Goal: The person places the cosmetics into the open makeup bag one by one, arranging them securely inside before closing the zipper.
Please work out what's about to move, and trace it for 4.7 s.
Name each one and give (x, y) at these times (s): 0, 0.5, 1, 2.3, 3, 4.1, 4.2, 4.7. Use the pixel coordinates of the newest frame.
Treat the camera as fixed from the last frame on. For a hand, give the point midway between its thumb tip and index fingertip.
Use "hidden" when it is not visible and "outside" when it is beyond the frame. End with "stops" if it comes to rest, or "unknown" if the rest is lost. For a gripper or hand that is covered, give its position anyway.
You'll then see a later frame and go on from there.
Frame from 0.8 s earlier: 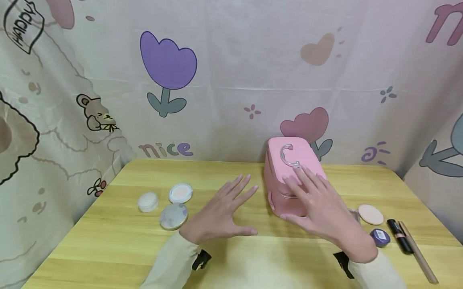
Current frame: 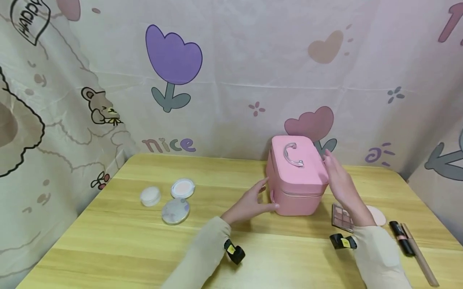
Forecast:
pink makeup case: (297, 176) (296, 176) (296, 176) (287, 183) (267, 190) (237, 203) stops
left hand: (270, 192) (278, 184) (276, 182) (262, 188) (241, 198) (210, 214) stops
right hand: (324, 154) (318, 164) (316, 164) (306, 171) (286, 180) (255, 196) (255, 195) (217, 211)

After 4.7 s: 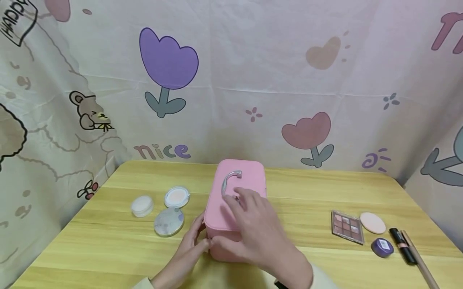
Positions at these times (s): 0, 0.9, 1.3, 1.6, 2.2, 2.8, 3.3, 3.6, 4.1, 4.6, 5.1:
pink makeup case: (235, 211) (237, 212) (239, 214) (239, 216) (245, 216) (253, 216) (253, 216) (253, 215) stops
left hand: (207, 226) (209, 226) (207, 226) (207, 227) (208, 227) (207, 227) (207, 226) (208, 225) (207, 224) (207, 224) (198, 216)
right hand: (215, 221) (215, 228) (229, 214) (254, 206) (294, 187) (319, 203) (320, 203) (319, 199) (319, 198) stops

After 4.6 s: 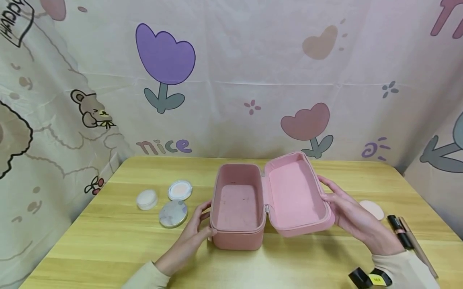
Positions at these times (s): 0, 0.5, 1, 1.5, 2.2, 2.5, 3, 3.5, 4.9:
round mirrored compact: (173, 214) (173, 214) (173, 214) (173, 214) (173, 214) (174, 214) (175, 214) (177, 211) (189, 209)
left hand: (209, 216) (200, 209) (170, 193) (151, 193) (162, 204) (169, 213) (165, 214) (169, 209) (183, 209)

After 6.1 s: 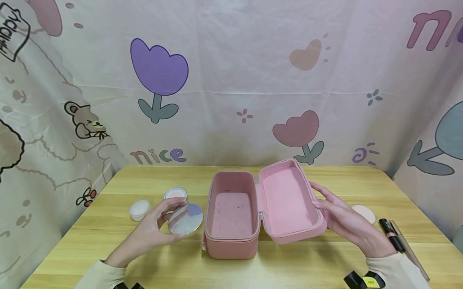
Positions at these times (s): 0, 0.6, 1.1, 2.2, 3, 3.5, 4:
round mirrored compact: (186, 219) (188, 219) (191, 219) (200, 218) (205, 219) (215, 213) (227, 214)
left hand: (178, 219) (181, 220) (184, 220) (195, 218) (201, 221) (210, 219) (224, 215)

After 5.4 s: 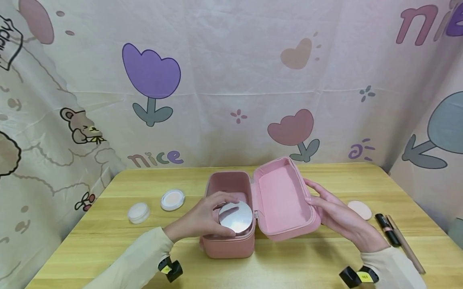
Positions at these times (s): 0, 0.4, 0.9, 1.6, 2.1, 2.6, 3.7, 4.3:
round mirrored compact: (235, 217) (233, 230) stops
left hand: (233, 220) (233, 221) (234, 221) (234, 212) (229, 199) (201, 181) (178, 180) (175, 184)

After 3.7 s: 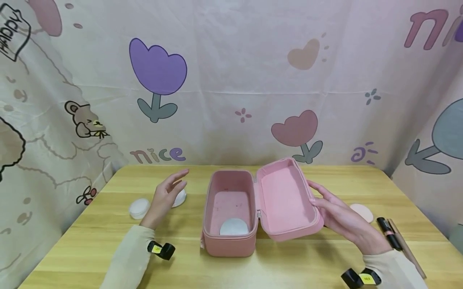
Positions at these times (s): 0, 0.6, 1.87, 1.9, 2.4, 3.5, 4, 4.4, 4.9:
clear compact of pale pink powder: (179, 198) (179, 198) (179, 198) (179, 198) (179, 198) (172, 198) stops
left hand: (181, 177) (178, 181) (170, 187) (171, 187) (173, 190) (170, 197) stops

